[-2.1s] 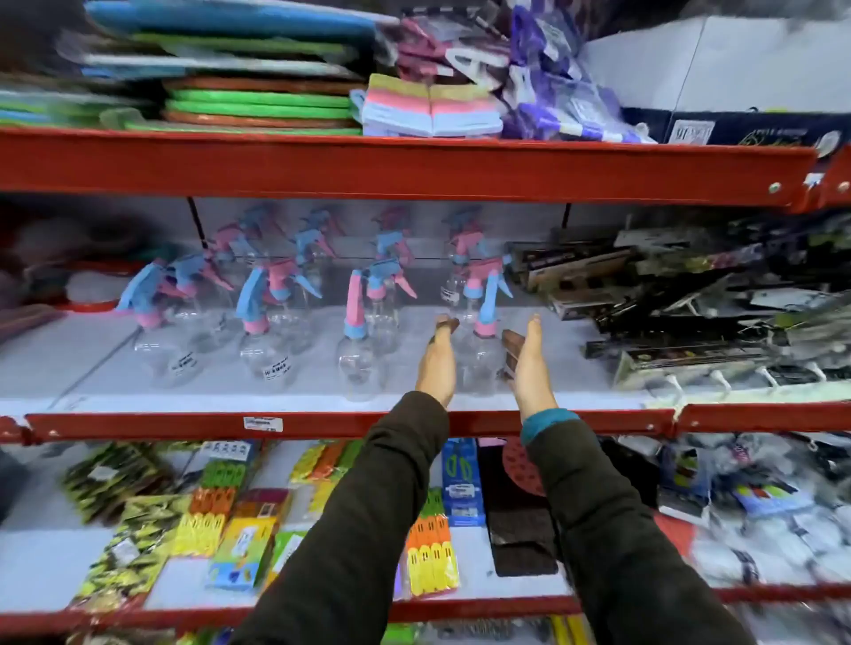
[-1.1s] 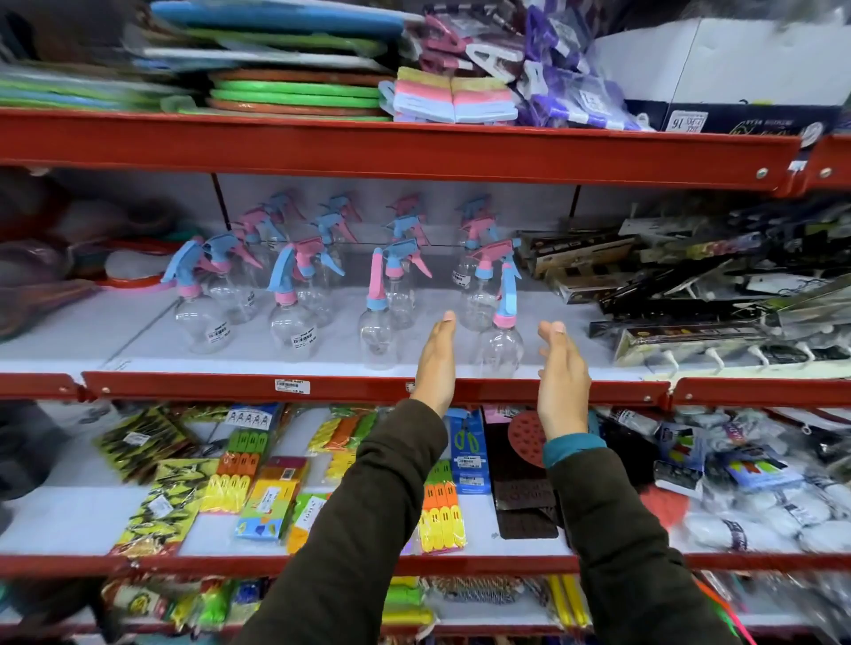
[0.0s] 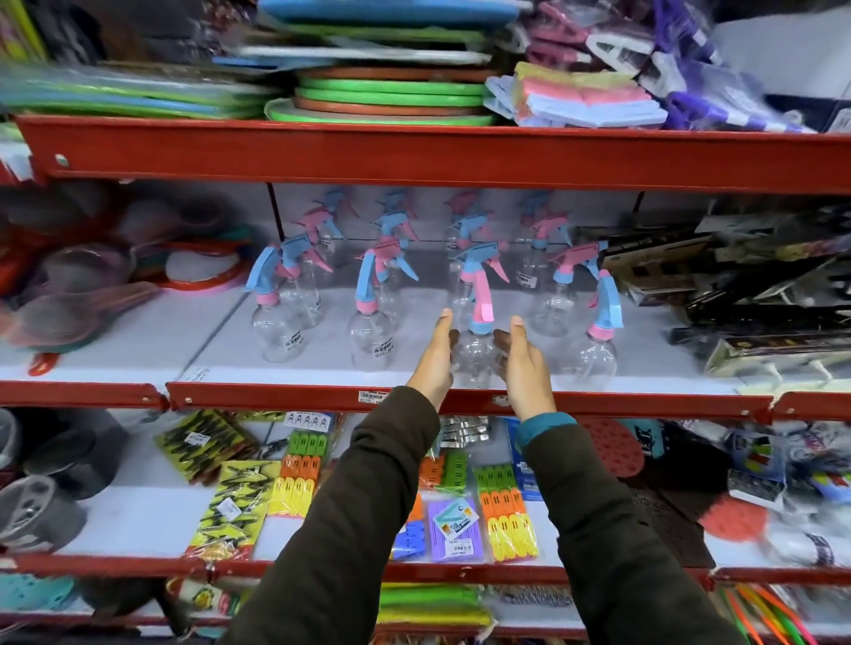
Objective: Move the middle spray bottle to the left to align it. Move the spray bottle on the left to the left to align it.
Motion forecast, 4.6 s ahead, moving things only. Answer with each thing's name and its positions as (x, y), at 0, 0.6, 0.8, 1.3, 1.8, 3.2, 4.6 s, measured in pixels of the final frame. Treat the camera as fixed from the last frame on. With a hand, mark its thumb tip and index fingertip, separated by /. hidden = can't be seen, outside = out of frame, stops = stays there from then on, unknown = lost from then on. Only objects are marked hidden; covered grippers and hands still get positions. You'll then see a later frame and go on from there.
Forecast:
clear labelled spray bottle with blue head: (370, 319) (370, 319) (370, 319) (365, 318) (364, 336) stops
clear labelled spray bottle with blue head: (273, 313) (273, 313) (273, 313) (273, 313) (273, 313) (265, 313) (251, 331)
left hand: (451, 313)/(470, 325) (406, 339)/(406, 328) (348, 337)/(354, 325) (332, 298)/(361, 304) (334, 318)/(358, 318) (218, 293)/(258, 304) (207, 299)/(263, 317)
right hand: (513, 314)/(490, 330) (509, 363)/(493, 344) (426, 346)/(418, 334) (387, 308)/(376, 319) (387, 327)/(375, 332) (284, 293)/(278, 307) (255, 327)/(270, 334)

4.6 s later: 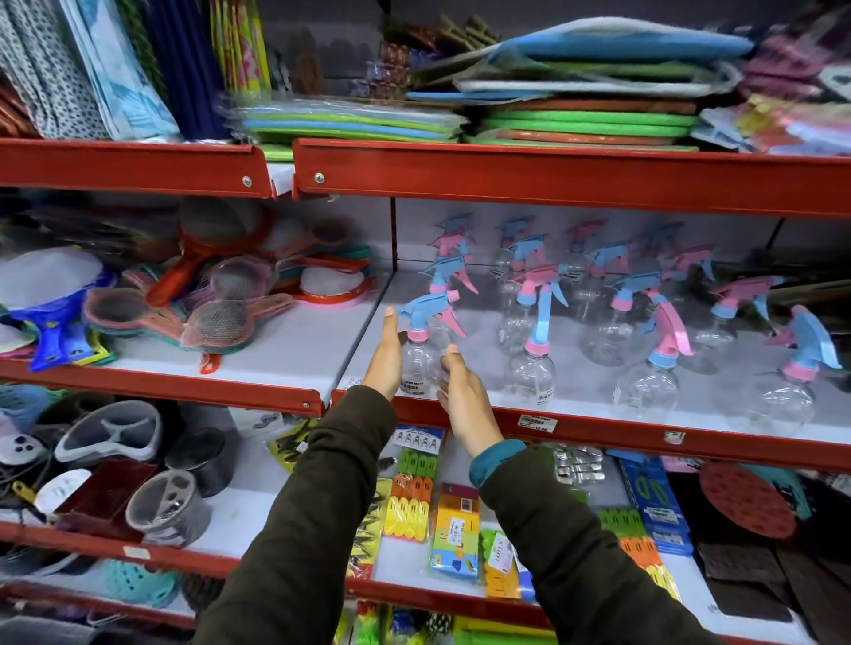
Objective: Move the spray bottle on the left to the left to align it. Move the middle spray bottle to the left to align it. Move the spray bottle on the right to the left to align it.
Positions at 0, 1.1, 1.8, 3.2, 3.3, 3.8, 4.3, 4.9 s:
clear spray bottle with pink head: (657, 370) (657, 370) (657, 370) (657, 370) (655, 369) (647, 369) (643, 368) (637, 370)
left hand: (397, 312)/(432, 333) (512, 358)/(511, 348) (511, 351)/(509, 347) (666, 376)/(640, 364) (668, 366)/(645, 361) (650, 357)/(625, 353) (651, 375)/(622, 358) (800, 415)/(762, 387)
right hand: (444, 342)/(434, 350) (567, 360)/(561, 351) (573, 363)/(559, 357) (711, 376)/(681, 368) (702, 370)/(664, 371) (706, 381)/(677, 377) (698, 379)/(671, 372) outside/(843, 394)

